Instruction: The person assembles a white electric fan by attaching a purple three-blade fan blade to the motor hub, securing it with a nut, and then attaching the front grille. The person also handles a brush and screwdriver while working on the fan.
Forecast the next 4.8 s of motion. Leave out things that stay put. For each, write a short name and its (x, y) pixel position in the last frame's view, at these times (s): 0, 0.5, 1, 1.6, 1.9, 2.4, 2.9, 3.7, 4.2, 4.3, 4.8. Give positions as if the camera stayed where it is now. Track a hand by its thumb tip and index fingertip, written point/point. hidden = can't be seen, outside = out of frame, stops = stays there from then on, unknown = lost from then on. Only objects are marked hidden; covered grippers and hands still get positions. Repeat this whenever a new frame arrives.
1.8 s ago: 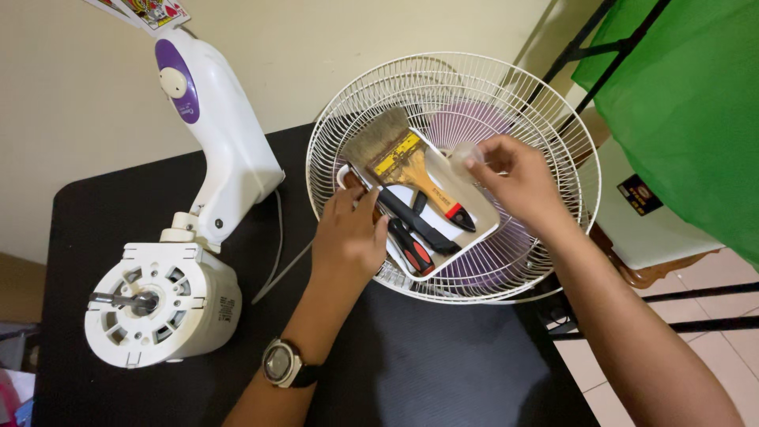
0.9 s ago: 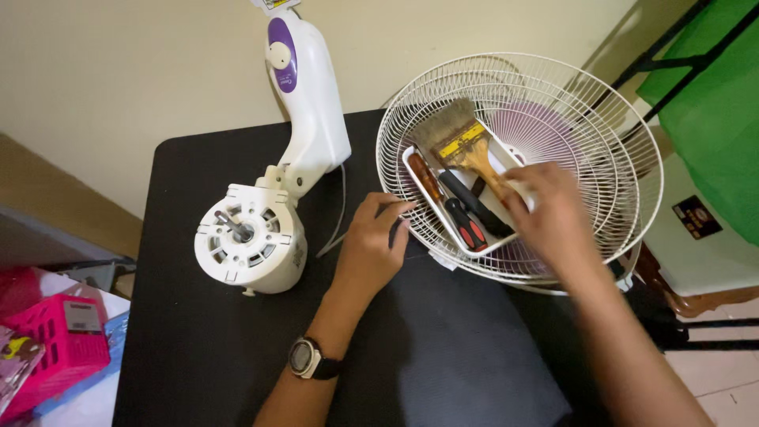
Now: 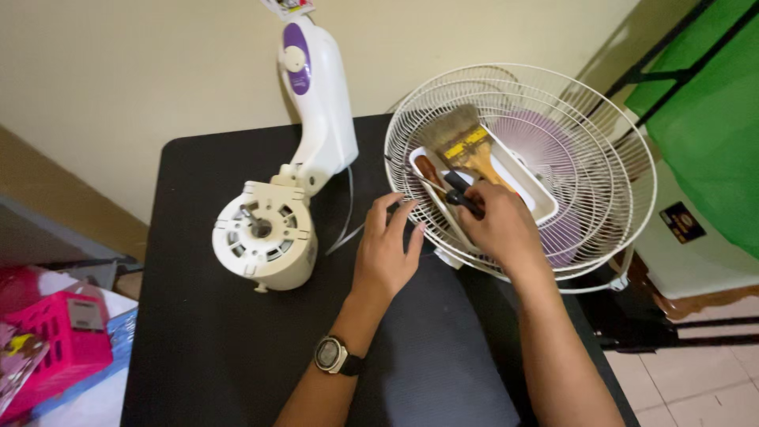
white and purple fan body with motor: (311, 166) (311, 166) (311, 166) (300, 176) (274, 181) (276, 185) (289, 195) (290, 196) (282, 200) (281, 198) (288, 179)
black and red handled screwdriver: (453, 196) (390, 183) (328, 209) (321, 216) (319, 208) (313, 210) (322, 199) (403, 153) (431, 154) (431, 154) (423, 157)
left hand: (422, 226)/(413, 203) (361, 219)/(351, 182) (283, 269)/(170, 217) (254, 266)/(188, 220) (211, 266)/(138, 212) (213, 264)/(139, 221) (204, 258)/(125, 206) (361, 168)/(320, 124) (384, 154)/(312, 92) (381, 152)/(311, 90) (378, 209)/(347, 122)
right hand: (458, 209)/(468, 194) (410, 188)/(409, 184) (359, 205)/(353, 199) (347, 216)/(343, 207) (346, 217)/(339, 198) (336, 224)/(326, 195) (344, 218)/(337, 186) (415, 174)/(415, 145) (439, 173)/(439, 148) (439, 173)/(438, 149) (431, 173)/(430, 145)

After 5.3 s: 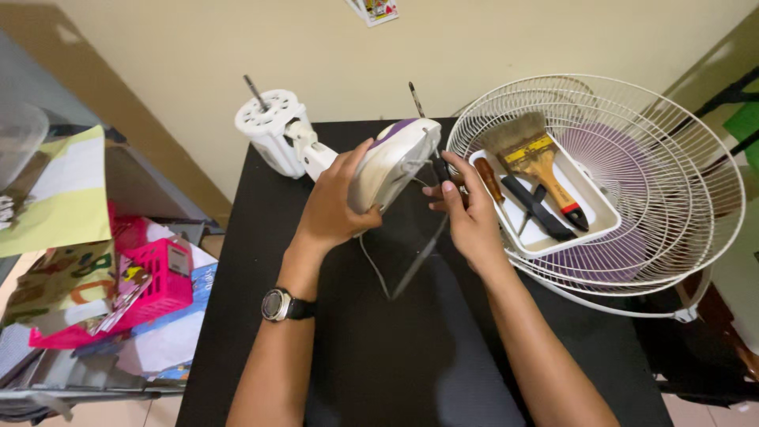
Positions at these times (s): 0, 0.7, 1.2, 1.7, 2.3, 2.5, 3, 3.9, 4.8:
white and purple fan body with motor: (326, 166) (331, 177) (334, 179) (323, 173) (326, 179) (332, 180) (341, 193) (340, 187) (320, 216)
black and red handled screwdriver: (439, 164) (453, 171) (469, 174) (470, 185) (481, 180) (518, 164) (524, 165) (461, 248) (473, 279)
left hand: (378, 209)/(369, 140) (390, 218)/(368, 168) (396, 215)/(371, 168) (376, 205)/(357, 159) (391, 219)/(374, 172) (388, 222)/(379, 175) (397, 232)/(398, 206) (402, 225)/(398, 199) (404, 234)/(390, 208)
right hand: (445, 185)/(444, 156) (458, 185)/(451, 160) (478, 195)/(465, 164) (454, 200)/(467, 182) (464, 189)/(475, 174) (505, 179)/(511, 162) (505, 178)/(519, 157) (454, 262)/(458, 236) (470, 294)/(468, 259)

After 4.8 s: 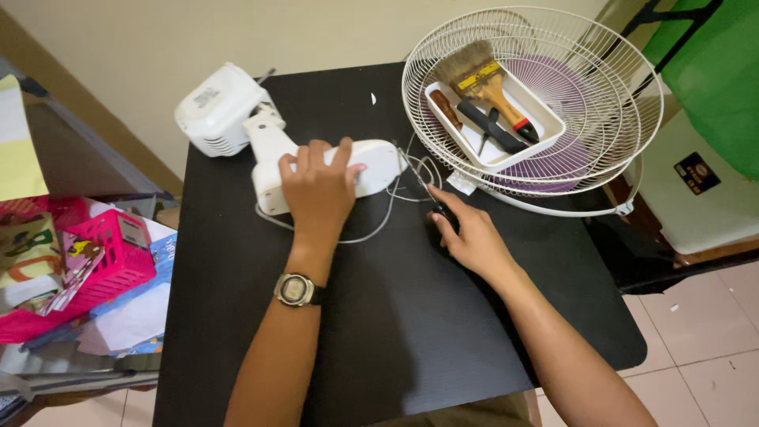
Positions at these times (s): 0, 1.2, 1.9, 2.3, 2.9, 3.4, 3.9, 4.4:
white and purple fan body with motor: (275, 154) (273, 136) (274, 135) (276, 135) (277, 130) (277, 131) (274, 129) (270, 128)
black and red handled screwdriver: (435, 205) (432, 169) (431, 169) (435, 164) (434, 164) (434, 163) (430, 161) (432, 168)
left hand: (364, 167)/(347, 140) (355, 133)/(360, 103) (366, 138)/(363, 102) (366, 137)/(364, 103) (371, 136)/(367, 101) (374, 138)/(367, 100) (370, 136)/(365, 99) (358, 127)/(362, 100)
right hand: (433, 220)/(429, 187) (434, 181)/(431, 159) (434, 180)/(432, 156) (438, 180)/(435, 157) (436, 179)/(432, 156) (436, 179)/(433, 155) (433, 176)/(430, 155) (427, 174)/(439, 167)

